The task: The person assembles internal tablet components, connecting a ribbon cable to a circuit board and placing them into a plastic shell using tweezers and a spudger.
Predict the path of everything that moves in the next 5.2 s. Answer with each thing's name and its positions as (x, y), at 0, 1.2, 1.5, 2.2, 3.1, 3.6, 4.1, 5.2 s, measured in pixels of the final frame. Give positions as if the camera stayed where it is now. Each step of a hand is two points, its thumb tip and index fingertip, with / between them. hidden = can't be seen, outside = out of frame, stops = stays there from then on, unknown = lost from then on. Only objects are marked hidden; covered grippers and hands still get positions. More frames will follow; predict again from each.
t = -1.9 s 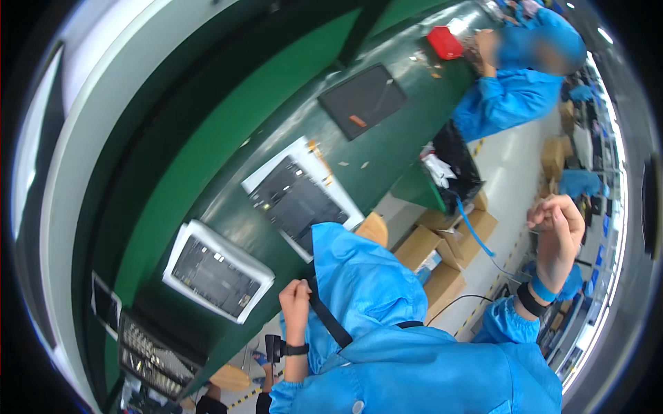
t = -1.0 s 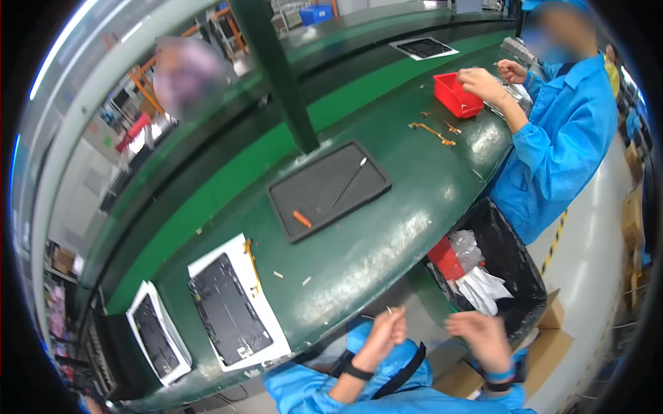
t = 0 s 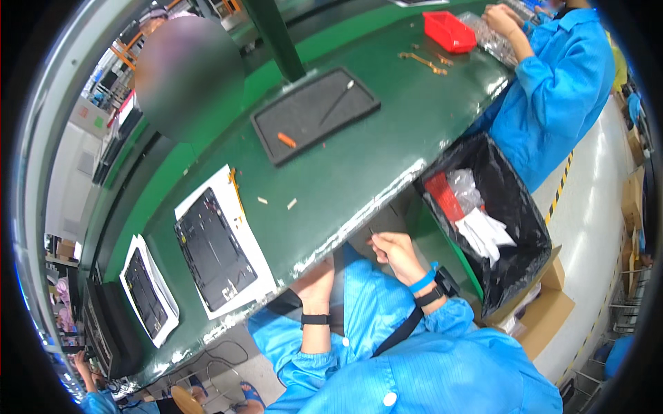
orange ribbon cable: (237, 193) (237, 193) (237, 193) (237, 193) (237, 193) (237, 193) (248, 193) (158, 252)
left hand: (290, 260)/(298, 247) (279, 316)/(285, 321) (280, 314)/(285, 320) (280, 315)/(286, 320) (322, 292)/(317, 285) (294, 307)/(292, 298) (242, 348)/(242, 338) (191, 257)/(188, 250)
right hand: (374, 236)/(368, 245) (321, 267)/(321, 277) (324, 268)/(322, 273) (323, 269)/(321, 273) (307, 176)/(309, 174) (295, 140)/(296, 139) (255, 161)/(260, 160) (187, 243)/(182, 240)

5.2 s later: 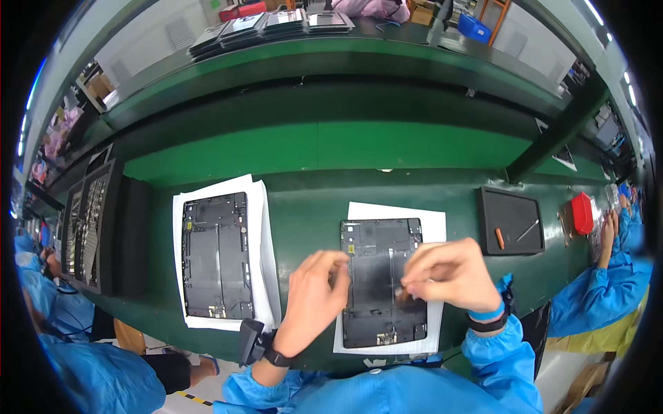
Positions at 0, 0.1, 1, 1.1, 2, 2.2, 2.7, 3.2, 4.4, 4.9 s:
orange ribbon cable: (403, 295) (386, 275) (389, 280) (385, 279) (342, 290) (348, 291) (355, 289) (350, 285) (356, 283) (356, 283)
left hand: (346, 273)/(347, 263) (347, 240)/(348, 233) (348, 239)/(366, 219) (344, 233)/(360, 220) (307, 248)/(307, 232) (291, 236)/(292, 216) (256, 227)/(260, 209) (323, 278)/(339, 267) (326, 285)/(349, 265) (328, 283)/(348, 265)
right hand: (411, 286)/(406, 279) (389, 253)/(381, 249) (384, 249)/(381, 244) (387, 249)/(387, 245) (341, 256)/(344, 253) (348, 256)/(351, 254) (354, 251)/(357, 250) (357, 260)/(376, 267) (363, 301)/(366, 314) (361, 301)/(368, 313)

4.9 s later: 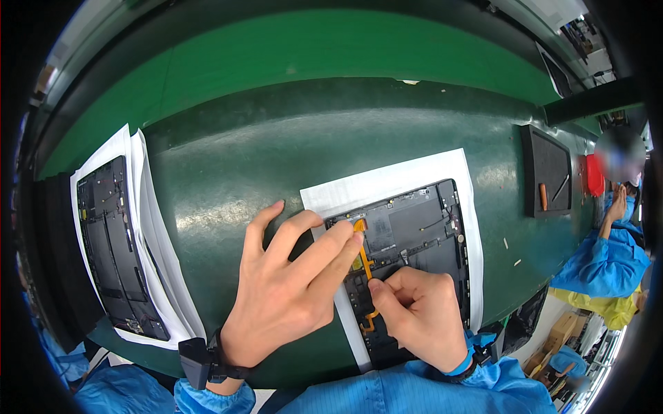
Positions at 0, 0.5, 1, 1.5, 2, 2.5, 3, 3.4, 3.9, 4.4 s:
orange ribbon cable: (367, 269) (382, 279) (365, 272) (368, 279) (371, 278) (372, 281) (363, 263) (367, 262) (364, 263) (369, 273)
black spudger with white tip: (560, 187) (560, 187) (558, 182) (532, 143) (520, 168) stops
left hand: (321, 270)/(351, 241) (342, 293)/(363, 264) (347, 323)/(359, 304) (359, 324)/(365, 300) (354, 316)/(366, 304) (347, 301)/(363, 288) (330, 305)/(366, 282) (336, 304)/(370, 283) (335, 304)/(368, 283) (323, 308)/(369, 294)
right hand: (373, 288)/(385, 303) (497, 273)/(496, 297) (559, 179)/(562, 191) (519, 160)/(523, 163) (505, 173)/(510, 175) (384, 298)/(383, 287) (393, 305)/(385, 299) (397, 307)/(387, 299) (397, 309)/(388, 300) (413, 301)/(405, 298)

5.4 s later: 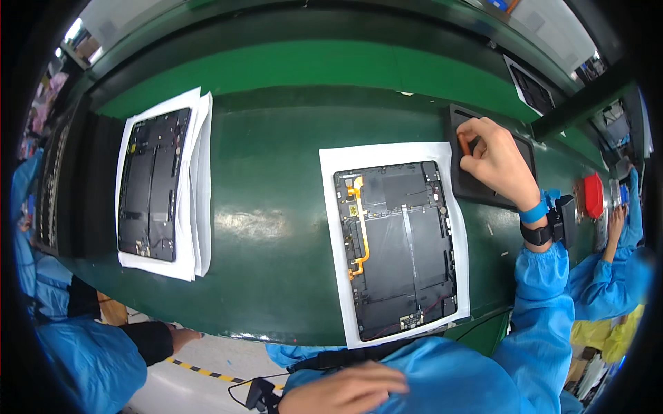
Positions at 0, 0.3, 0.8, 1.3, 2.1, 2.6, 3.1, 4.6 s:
short orange pressing tool: (464, 145) (449, 215) (381, 253) (375, 259) (372, 263) (361, 268) (361, 268) (492, 185)
black spudger with white tip: (503, 170) (503, 170) (503, 170) (503, 170) (503, 170) (503, 170) (503, 170) (490, 227)
left hand: (379, 386)/(396, 369) (373, 347)/(377, 334) (374, 316)/(372, 301) (331, 352)/(325, 339) (331, 364)/(328, 354) (346, 226)/(351, 210) (353, 212)/(363, 196) (341, 267)/(357, 267)
right hand: (471, 157)/(469, 139) (431, 222)/(436, 200) (373, 265)/(364, 246) (376, 264)/(376, 239) (374, 271)/(375, 251) (366, 277)/(369, 261) (367, 291)/(370, 269) (485, 208)/(474, 203)

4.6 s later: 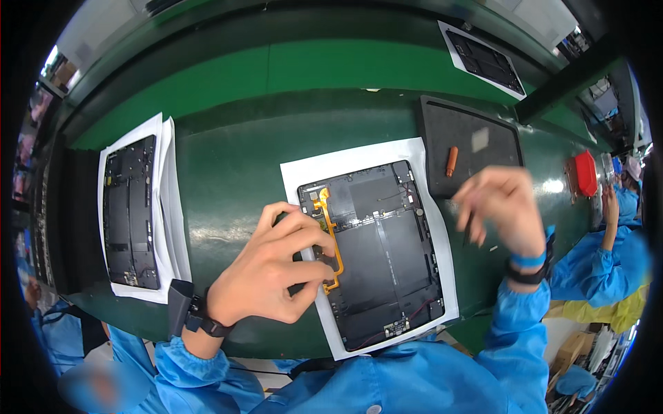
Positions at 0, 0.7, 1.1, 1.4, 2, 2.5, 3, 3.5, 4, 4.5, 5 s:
black tablet shell on white sheet: (373, 254) (373, 254) (373, 254) (373, 254) (373, 254) (373, 254) (373, 254) (364, 250) (312, 175) (222, 66) (204, 70)
black tablet shell on white sheet: (485, 62) (485, 62) (485, 62) (485, 62) (485, 62) (485, 62) (485, 62) (485, 62) (485, 62) (485, 62) (445, 46)
orange ribbon cable: (333, 240) (330, 238) (329, 238) (328, 238) (331, 238) (333, 237) (333, 237) (333, 237) (276, 134) (208, 52) (181, 65)
black spudger with white tip: (471, 219) (398, 259) (400, 261) (394, 265) (382, 256) (392, 277) (385, 266) (408, 260) (452, 254) (452, 263) (466, 254)
right hand: (464, 200)/(451, 195) (383, 254)/(381, 254) (380, 257)/(393, 260) (373, 261)/(389, 265) (354, 267)/(363, 262) (356, 282)/(369, 281) (357, 268)/(372, 268) (383, 259)/(396, 256) (437, 252)/(435, 250) (433, 265)/(430, 262) (449, 254)/(441, 247)

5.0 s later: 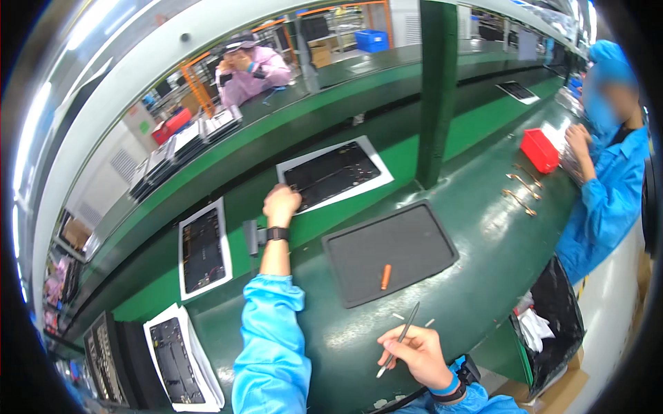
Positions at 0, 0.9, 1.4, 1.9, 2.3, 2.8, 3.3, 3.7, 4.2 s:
black tablet shell on white sheet: (331, 174) (252, 361) (294, 372) stops
orange ribbon cable: (519, 202) (516, 197) (468, 273) outside (212, 413) (247, 371) (245, 371) (245, 370) (231, 364)
black spudger with white tip: (399, 339) (533, 192) (483, 266) (309, 398) (252, 363) (268, 324) (259, 316) (266, 318) (294, 372)
left hand: (299, 190)/(286, 194) outside/(239, 404) outside (319, 411)/(301, 407) (264, 390)/(257, 381) (224, 338)/(223, 330) (237, 337)/(238, 334) (242, 346)/(242, 340) (261, 369)/(264, 351)
right hand: (386, 344)/(378, 341) (531, 206)/(535, 200) (550, 199)/(547, 199) (305, 413)/(300, 409) (246, 376)/(241, 369) (262, 338)/(276, 341) (262, 337)/(274, 335) (263, 336)/(279, 334) (277, 377)/(298, 383)

